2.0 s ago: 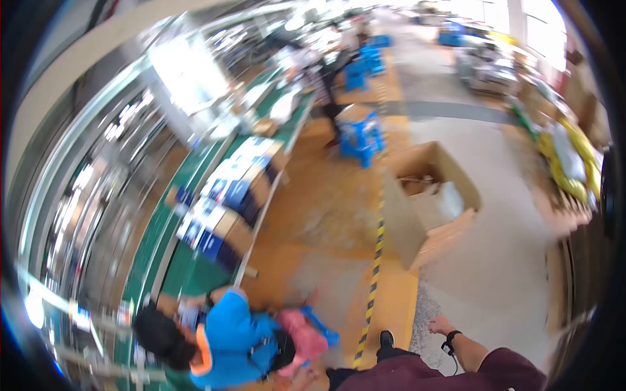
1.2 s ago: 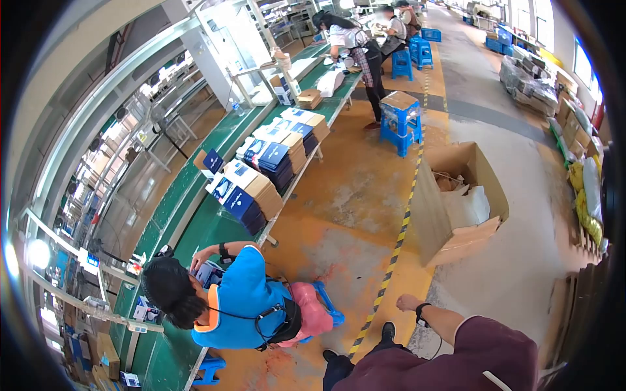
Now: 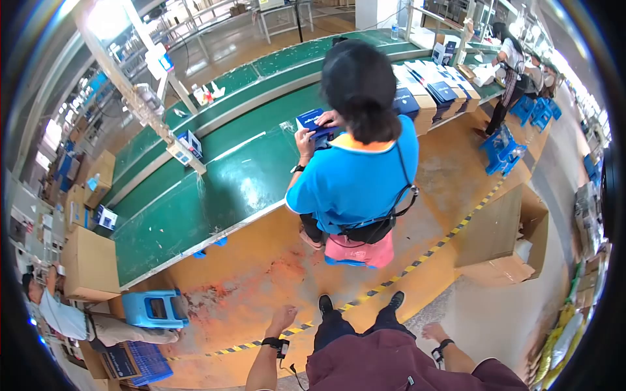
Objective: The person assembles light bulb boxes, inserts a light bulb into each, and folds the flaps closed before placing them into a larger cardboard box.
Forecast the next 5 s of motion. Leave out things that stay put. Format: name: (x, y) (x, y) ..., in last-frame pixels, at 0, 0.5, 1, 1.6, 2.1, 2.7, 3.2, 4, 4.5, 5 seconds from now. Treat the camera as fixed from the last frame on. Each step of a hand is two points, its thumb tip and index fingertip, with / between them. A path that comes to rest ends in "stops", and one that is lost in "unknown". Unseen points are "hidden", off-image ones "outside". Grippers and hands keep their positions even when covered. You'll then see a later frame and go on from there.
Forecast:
blue and white light bulb box: (315, 127) (315, 127) (315, 127) (315, 127) (246, 90) (230, 68) stops
blue and white light bulb box: (443, 51) (443, 51) (443, 51) (443, 51) (443, 51) (443, 51) (325, 63) (310, 116) (288, 138) (283, 140)
left hand: (297, 309)/(296, 309) (266, 296)/(267, 295) (242, 237)/(244, 236) (241, 175)/(243, 174) (257, 112)/(251, 101) (253, 122)/(243, 123) (326, 72)/(319, 64) (327, 122)/(326, 121) (263, 156)/(269, 134) (271, 137)/(269, 134)
right hand: (420, 332)/(421, 335) (396, 312)/(397, 311) (376, 285)/(377, 285) (329, 286)/(330, 292) (328, 292)/(325, 296) (348, 256)/(351, 259) (351, 141)/(353, 143) (328, 108)/(335, 104) (303, 113)/(301, 118) (293, 139)/(295, 135)

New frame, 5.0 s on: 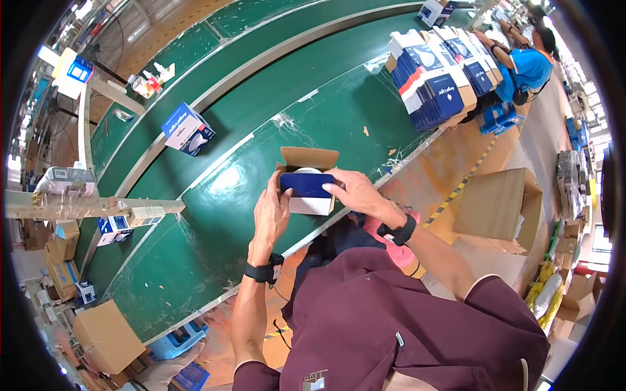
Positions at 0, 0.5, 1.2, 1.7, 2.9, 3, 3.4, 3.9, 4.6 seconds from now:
blue and white light bulb box: (308, 188) (307, 173) (315, 183) (304, 189) (323, 187) (325, 188) (324, 184) (303, 186) (289, 193)
left hand: (289, 187)/(279, 174) (273, 193)/(277, 180) (315, 200)/(319, 203) (311, 196)/(317, 198) (327, 199)/(322, 211) (328, 200)/(323, 212) (322, 196)/(319, 200) (203, 163)/(197, 149) (294, 218)/(276, 194)
right hand: (325, 188)/(324, 174) (320, 178)/(320, 165) (328, 206)/(326, 198) (320, 198)/(319, 189) (324, 211)/(330, 178) (326, 211)/(330, 178) (320, 199)/(328, 174) (333, 210)/(324, 190) (319, 203)/(303, 173)

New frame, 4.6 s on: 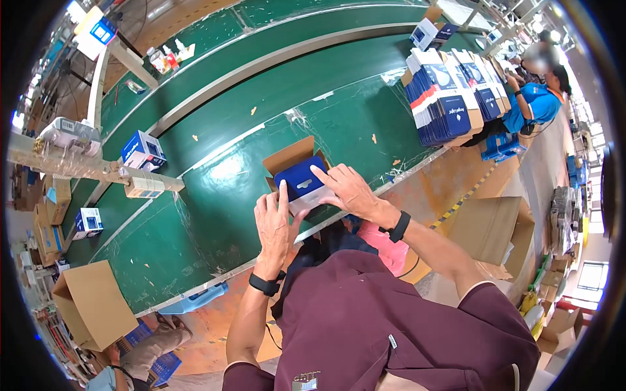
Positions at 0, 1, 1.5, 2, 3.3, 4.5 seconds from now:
left hand: (297, 210)/(285, 183) (310, 222)/(304, 206) (299, 215)/(297, 211) (303, 222)/(311, 214) (291, 216)/(293, 194) (292, 221)/(301, 198)
right hand: (324, 199)/(314, 166) (326, 205)/(323, 202) (325, 208)/(325, 202) (313, 197)/(313, 169) (317, 203)/(301, 194) (337, 202)/(318, 196)

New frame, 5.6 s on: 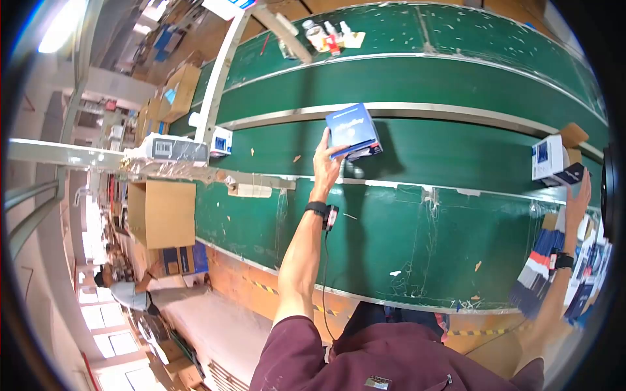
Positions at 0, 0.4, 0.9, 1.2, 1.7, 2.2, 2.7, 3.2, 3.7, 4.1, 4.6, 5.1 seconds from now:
blue and white light bulb box: (354, 132) (279, 217) stops
blue and white light bulb box: (557, 159) (554, 157) (423, 253) (389, 266) (385, 274) (392, 277) (398, 286) (393, 301) (396, 295) (400, 294) stops
left hand: (348, 155)/(348, 144) (331, 153)/(304, 140) (387, 275)/(383, 241) (357, 287)/(362, 280) (349, 290)/(357, 290) (363, 291)/(367, 265) (375, 292)/(373, 285) (373, 311)/(380, 312) (388, 314)/(394, 315) (395, 316)/(397, 312) (398, 320)/(402, 317) (401, 316)/(405, 312)
right hand: (573, 184)/(585, 168) (579, 167)/(581, 161) (428, 286)/(429, 281) (372, 300)/(377, 293) (405, 314)/(396, 310) (434, 286)/(422, 282) (390, 314)/(403, 298) (391, 320)/(418, 299) (393, 321)/(416, 318) (398, 324)/(414, 318) (398, 328)/(409, 330) (399, 321)/(412, 324)

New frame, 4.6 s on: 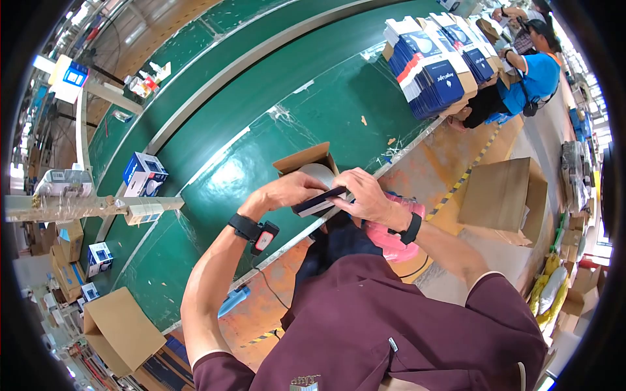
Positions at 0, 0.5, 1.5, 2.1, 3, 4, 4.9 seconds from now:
blue and white light bulb box: (314, 186) (314, 181) (309, 174) (308, 181) (297, 169) (292, 170) (287, 175)
left hand: (324, 194)/(329, 194) (322, 189)/(325, 188) (296, 198)/(285, 172) (309, 210)/(300, 202) (307, 191)/(301, 183) (300, 205)/(301, 180) (293, 210)/(293, 188)
right hand: (332, 201)/(337, 187) (326, 196)/(335, 182) (335, 186)/(335, 153) (335, 197)/(320, 180) (331, 180)/(324, 181) (295, 166)/(289, 140) (309, 191)/(282, 165)

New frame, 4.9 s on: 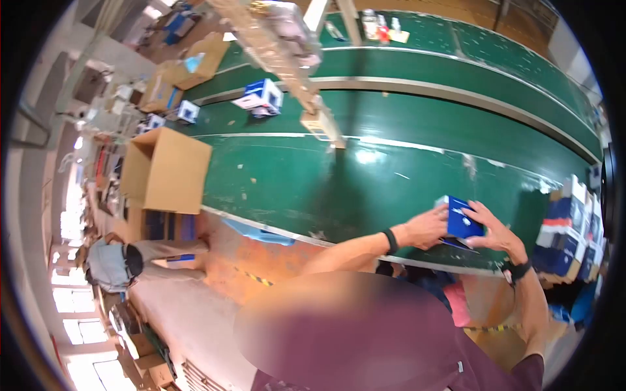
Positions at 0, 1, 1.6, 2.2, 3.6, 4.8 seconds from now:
blue and white light bulb box: (261, 98) (261, 98) (261, 98) (261, 98) (221, 101) (208, 157)
blue and white light bulb box: (460, 220) (459, 225) (456, 228) (373, 228) (230, 92) (213, 152)
left hand: (435, 244)/(451, 231) (430, 241)/(447, 232) (425, 243)/(450, 241) (245, 227)/(232, 214) (215, 110)/(212, 100) (136, 206)/(133, 204)
right hand: (467, 247)/(464, 211) (474, 259)/(468, 242) (466, 259)/(463, 244) (382, 243)/(380, 236) (233, 104)/(233, 101) (214, 161)/(213, 151)

